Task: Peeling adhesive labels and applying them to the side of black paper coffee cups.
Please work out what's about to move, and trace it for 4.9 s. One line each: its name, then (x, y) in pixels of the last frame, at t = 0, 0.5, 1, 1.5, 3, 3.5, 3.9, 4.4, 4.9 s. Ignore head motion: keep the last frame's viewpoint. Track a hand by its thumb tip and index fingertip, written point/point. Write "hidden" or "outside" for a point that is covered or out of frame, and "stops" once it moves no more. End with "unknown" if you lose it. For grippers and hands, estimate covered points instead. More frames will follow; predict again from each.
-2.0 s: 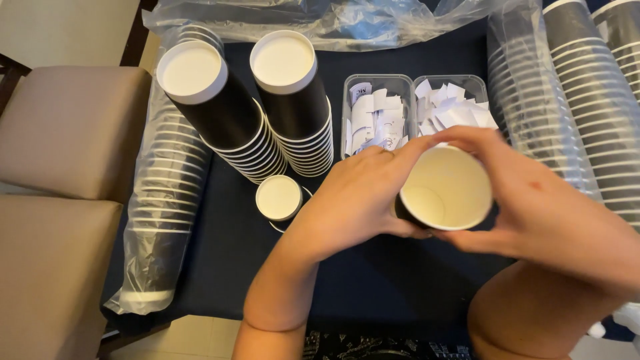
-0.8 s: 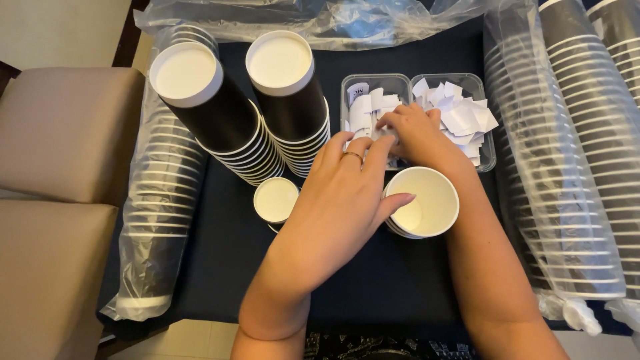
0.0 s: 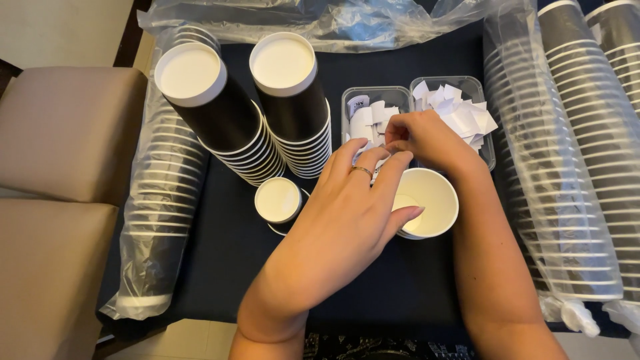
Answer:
white MC logo label: hidden hidden (394, 128) (415, 99) (410, 125) (415, 135) (416, 137) (446, 139) (444, 158)
left hand: (417, 210)/(404, 155) (422, 220)/(409, 164) (427, 221)/(413, 165) (420, 142)/(416, 122) (434, 149)/(429, 123) (439, 162)/(431, 135) (441, 165)/(433, 138) (459, 167)/(449, 137) (436, 153)/(445, 149)
right hand: (396, 148)/(392, 149) (399, 144)/(396, 147) (403, 136)/(392, 122) (413, 96)/(421, 87) (451, 139)/(447, 136) (458, 157)/(456, 150) (458, 160)/(462, 153) (475, 155)/(478, 154) (480, 164)/(482, 161)

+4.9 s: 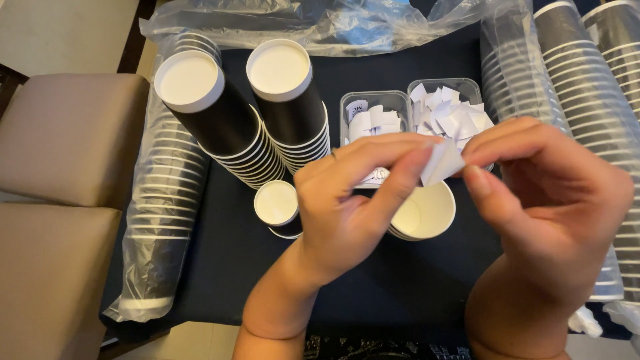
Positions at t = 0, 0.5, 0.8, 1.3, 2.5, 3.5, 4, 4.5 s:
black paper cup: (278, 207) (278, 207) (278, 207) (278, 207) (278, 207) (292, 271) (358, 294) (334, 202)
white MC logo label: (433, 160) (403, 128) (395, 122) (425, 142) (516, 176) (321, 221) (515, 245) (534, 181)
white label backing paper: (447, 163) (447, 136) (472, 102) (462, 118) hidden hidden hidden hidden
left hand: (423, 156)/(433, 151) (368, 131)/(377, 117) (356, 126)/(366, 115) (391, 145)/(386, 117) (305, 224)/(225, 196) (321, 261)/(287, 210) (321, 297)/(274, 260) (352, 212)/(332, 141)
right hand: (469, 166)/(472, 163) (484, 146)/(485, 143) (503, 111)/(505, 108) (491, 125)/(488, 142) (490, 183)/(479, 182) (288, 282)/(337, 221) (401, 311)/(501, 241) (504, 212)/(532, 197)

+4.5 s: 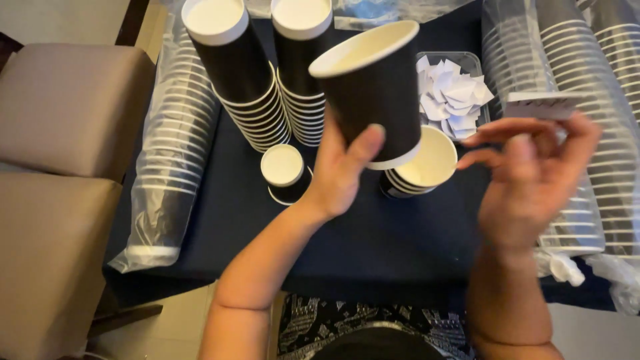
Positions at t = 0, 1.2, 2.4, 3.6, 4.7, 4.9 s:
stack of black paper cups: (416, 170) (416, 170) (416, 170) (416, 170) (403, 159) (422, 157)
black paper cup: (373, 97) (368, 114) (365, 111) (369, 121) (445, 117) (433, 146)
white MC logo label: (543, 105) (391, 136) (387, 130) (380, 135) hidden hidden
left hand: (376, 136)/(354, 80) (352, 128)/(362, 93) (371, 142)/(358, 92) (333, 128)/(340, 95) (429, 202)/(391, 110) (428, 197)/(395, 111)
right hand: (515, 137)/(540, 121) (398, 129)/(406, 136) (392, 127)/(408, 133) (352, 160)/(423, 140) (414, 172)/(448, 66) (432, 158)/(454, 62)

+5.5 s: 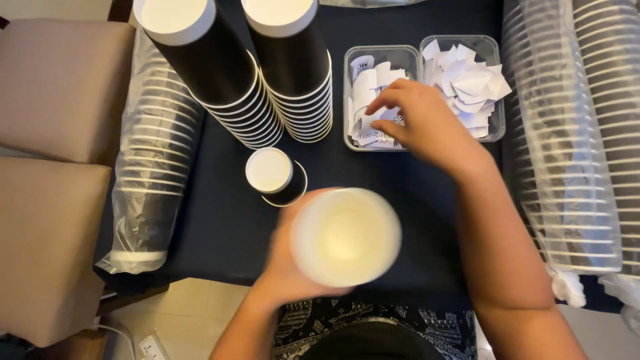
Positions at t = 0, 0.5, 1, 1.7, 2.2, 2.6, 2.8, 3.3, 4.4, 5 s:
stack of black paper cups: (342, 241) (208, 182) (237, 161) stops
black paper cup: (346, 237) (198, 174) (230, 155) stops
white MC logo label: hidden hidden (394, 107) (427, 81) (416, 77) (403, 111) (408, 106) (395, 125) (421, 107) (429, 105)
left hand: (347, 284)/(310, 195) (252, 191)/(162, 173) (247, 220)/(200, 218) (374, 108)/(387, 62) (394, 99)/(408, 98) (427, 121)/(424, 98) (412, 126)/(423, 121) (423, 142)/(421, 126) (440, 152)/(428, 116) (428, 129)/(424, 119)
right hand: (375, 124)/(370, 115) (380, 127)/(381, 119) (407, 117)/(409, 113) (446, 82)/(438, 84) (430, 104)/(442, 80) (429, 115)/(445, 109) (438, 119)/(445, 113) (448, 137)/(443, 130) (458, 132)/(461, 128) (439, 132)/(446, 127)

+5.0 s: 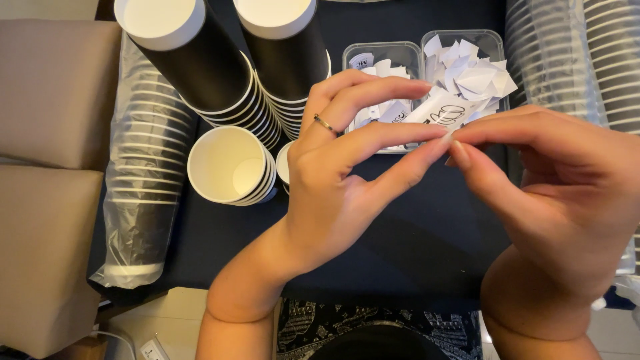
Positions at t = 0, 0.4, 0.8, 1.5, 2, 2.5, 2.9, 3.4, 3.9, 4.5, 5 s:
black paper cup: (283, 166) (283, 166) (283, 166) (283, 166) (290, 190) (346, 190) (381, 152) (392, 145) (397, 166) (399, 170) (398, 171)
white MC logo label: (440, 112) (446, 118) (400, 65) (496, 137) (299, 108) (387, 258) (531, 116) (471, 120) (434, 179) (413, 188) (411, 186)
white label backing paper: hidden (469, 120) (485, 75) hidden hidden hidden hidden hidden hidden hidden hidden
left hand: (440, 140)/(436, 130) (397, 125)/(400, 114) (354, 100)/(351, 90) (469, 201)/(473, 183) (273, 316)/(272, 301) (340, 196)/(378, 195) (391, 169)/(385, 128) (385, 177)/(371, 126) (394, 186)/(391, 143) (390, 177)/(382, 148) (401, 189)/(379, 145)
right hand: (450, 140)/(458, 135) (506, 127)/(511, 120) (508, 69)/(504, 79) (537, 125)/(527, 120) (287, 207)/(326, 130) (371, 256)/(384, 205) (476, 171)/(545, 149) (412, 184)/(480, 141) (452, 162)/(457, 170) (419, 177)/(432, 178) (415, 176)/(428, 176)

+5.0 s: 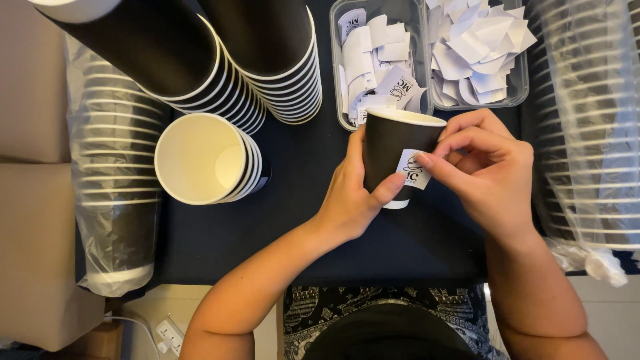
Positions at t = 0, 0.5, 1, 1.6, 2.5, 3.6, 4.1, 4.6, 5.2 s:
black paper cup: (399, 156) (400, 158) (402, 158) (388, 149) (390, 151) (448, 134) (173, 141) (191, 158) (191, 158)
white MC logo label: (414, 169) (411, 168) (404, 164) (385, 150) (395, 164) hidden hidden hidden hidden
left hand: (402, 175)/(376, 122) (400, 167)/(378, 124) (362, 148)/(384, 116) (341, 139)/(378, 129) (344, 150)/(355, 112) (410, 181)/(370, 117) (379, 152)/(386, 136) (370, 154)/(372, 136) (355, 147)/(373, 136)
right hand: (418, 157)/(434, 157) (416, 154)/(433, 156) (447, 151)/(493, 135) (414, 232)/(407, 192) (402, 214)/(395, 169) (435, 181)/(538, 92) (149, 229)/(171, 101) (333, 115)/(338, 79) (390, 78)/(392, 77)

